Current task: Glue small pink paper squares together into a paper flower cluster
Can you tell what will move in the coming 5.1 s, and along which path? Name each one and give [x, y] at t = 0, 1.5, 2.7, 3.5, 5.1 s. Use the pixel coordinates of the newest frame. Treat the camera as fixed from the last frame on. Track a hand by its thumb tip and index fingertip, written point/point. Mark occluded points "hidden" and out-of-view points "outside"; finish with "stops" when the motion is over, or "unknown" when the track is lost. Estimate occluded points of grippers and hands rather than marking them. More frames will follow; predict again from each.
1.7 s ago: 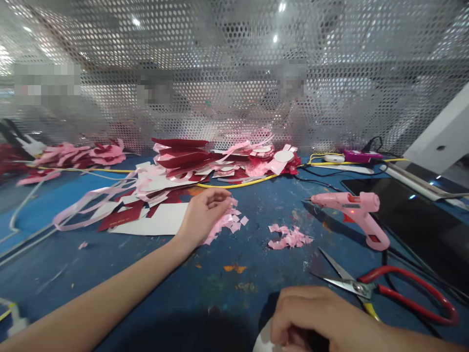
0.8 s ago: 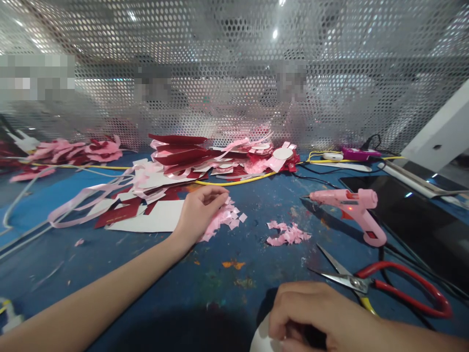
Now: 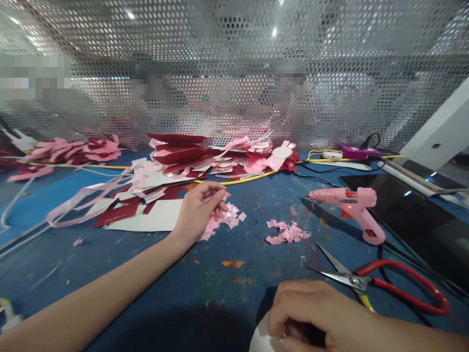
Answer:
pink hot glue gun: [350, 202] [350, 202] [380, 243] [359, 307] [350, 207]
small pink paper square: [222, 204] [272, 241] [269, 239] [276, 247] [274, 245]
left hand: [228, 191]/[225, 192] [273, 243]/[256, 220] [266, 238]/[249, 216] [274, 251]/[261, 222] [271, 244]/[257, 222]
right hand: [282, 348]/outside [284, 347]/[266, 348] [354, 247]/[351, 233] [352, 275]/[340, 279] [363, 200]/[371, 191]

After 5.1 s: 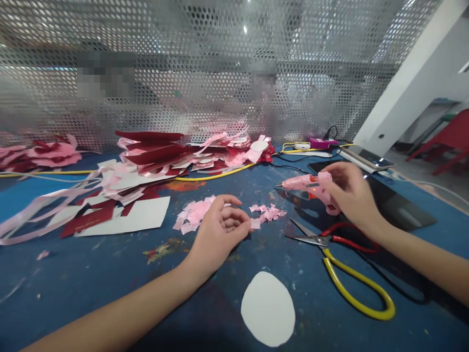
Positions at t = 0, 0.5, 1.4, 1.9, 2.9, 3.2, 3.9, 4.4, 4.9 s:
small pink paper square: [255, 224] [259, 230] [263, 233] [265, 238] [266, 240] [266, 240] [267, 247] [267, 248] [268, 235]
left hand: [252, 224]/[240, 207] [256, 229]/[240, 208] [257, 234]/[252, 214] [257, 239]/[256, 217] [258, 243]/[261, 227] [258, 243]/[261, 227] [258, 251]/[268, 249] [260, 252]/[266, 251] [253, 240]/[258, 226]
right hand: [321, 179]/[328, 172] [266, 235]/[260, 230] [270, 235]/[269, 240] [272, 240]/[271, 244] [270, 243]/[270, 244] [270, 244]/[270, 245] [274, 250]/[271, 252] [274, 251]/[271, 253] [273, 239]/[274, 241]

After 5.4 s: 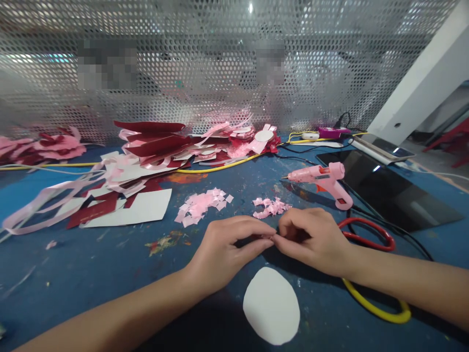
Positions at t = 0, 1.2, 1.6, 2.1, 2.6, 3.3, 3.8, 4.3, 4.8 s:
small pink paper square: [273, 236] [270, 230] [271, 236] [272, 245] [272, 248] [272, 249] [271, 249] [268, 247] [258, 204]
left hand: [270, 240]/[276, 238] [262, 233]/[269, 231] [265, 237]/[270, 240] [265, 246]/[267, 249] [267, 248]/[267, 250] [265, 248]/[262, 252] [265, 250]/[264, 250] [263, 246]/[264, 247] [252, 207]/[257, 209]
right hand: [275, 237]/[286, 240] [277, 233]/[274, 236] [279, 239]/[279, 243] [279, 248]/[284, 255] [278, 249]/[284, 254] [277, 244]/[286, 250] [276, 244]/[288, 251] [277, 245]/[292, 256] [273, 249]/[284, 254]

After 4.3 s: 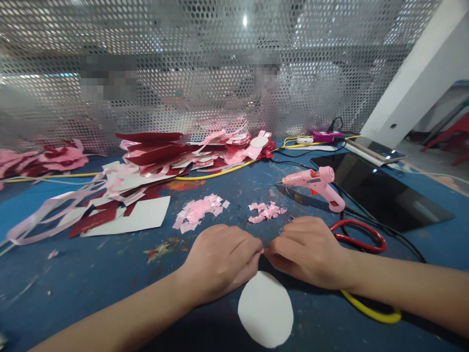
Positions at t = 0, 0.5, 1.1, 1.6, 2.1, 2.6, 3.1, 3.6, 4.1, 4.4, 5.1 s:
small pink paper square: [262, 251] [253, 209] [261, 207] [252, 202] hidden hidden hidden hidden hidden hidden hidden
left hand: [257, 250]/[258, 252] [248, 213]/[252, 214] [262, 207]/[255, 209] [250, 198]/[246, 197] [243, 203]/[245, 201] [255, 231]/[259, 217] [256, 263]/[270, 257] [252, 281]/[267, 257] [251, 294]/[261, 249] [249, 283]/[259, 250] [198, 218]/[194, 222]
right hand: [270, 249]/[285, 260] [267, 253]/[279, 257] [267, 251]/[278, 258] [267, 251]/[278, 258] [259, 256]/[249, 214] [270, 225]/[264, 220] [276, 256]/[276, 262] [278, 258]/[272, 264] [293, 251]/[277, 257] [289, 240]/[276, 251] [286, 245]/[288, 261]

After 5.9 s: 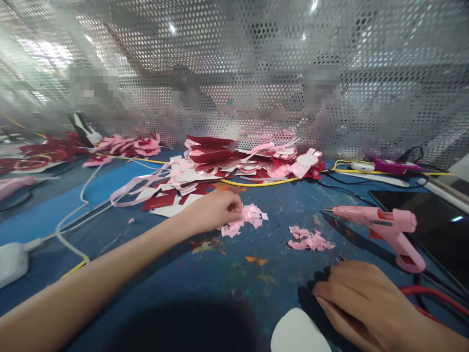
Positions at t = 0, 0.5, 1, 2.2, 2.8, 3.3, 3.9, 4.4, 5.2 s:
pink hot glue gun: [383, 222] [383, 222] [383, 222] [383, 222] [383, 222] [383, 222] [383, 222] [381, 223] [400, 342]
small pink paper square: hidden hidden [267, 239] outside outside outside outside [291, 261] [293, 260]
bunch of pink paper squares: hidden hidden hidden [261, 270] [260, 287] [250, 243] [245, 238] hidden hidden
left hand: [239, 216]/[236, 221] [237, 218]/[240, 223] [265, 237]/[265, 239] outside outside outside outside [297, 261]/[287, 235] [292, 259]/[276, 227]
right hand: [330, 295]/[320, 303] [327, 294]/[314, 298] [325, 294]/[313, 297] [274, 237]/[277, 243] [275, 290]/[248, 286] [261, 233]/[255, 243] [266, 215]/[285, 225] [395, 226]/[404, 208] [402, 320]/[377, 302]

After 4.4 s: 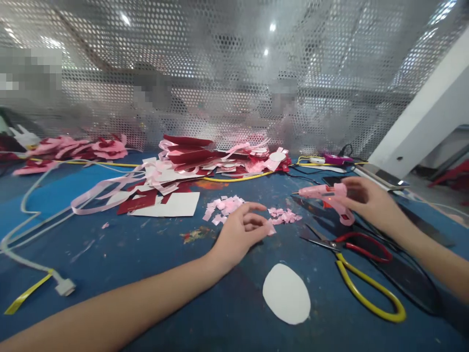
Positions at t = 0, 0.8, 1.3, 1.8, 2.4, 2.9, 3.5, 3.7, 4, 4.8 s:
pink hot glue gun: [328, 195] [339, 258] [329, 269] [328, 269] [339, 210] [335, 198] stops
small pink paper square: [271, 230] [273, 229] [273, 230] [274, 232] [275, 232] [276, 232] [275, 235] [276, 235] [277, 236] [277, 240]
left hand: [275, 227]/[266, 212] [272, 227]/[258, 207] [274, 229]/[261, 209] [272, 232]/[262, 209] [273, 230]/[261, 209] [275, 231]/[262, 211] [275, 234]/[262, 211] [277, 237]/[263, 213] [280, 238]/[266, 215] [278, 239]/[270, 219]
right hand: [336, 195]/[340, 183] [340, 246]/[327, 239] [333, 248]/[323, 253] [333, 246]/[324, 253] [333, 215]/[337, 213] [342, 194]/[350, 185] [282, 235]/[277, 232] [279, 237]/[275, 237] [280, 237]/[278, 239] [281, 241]/[280, 243]

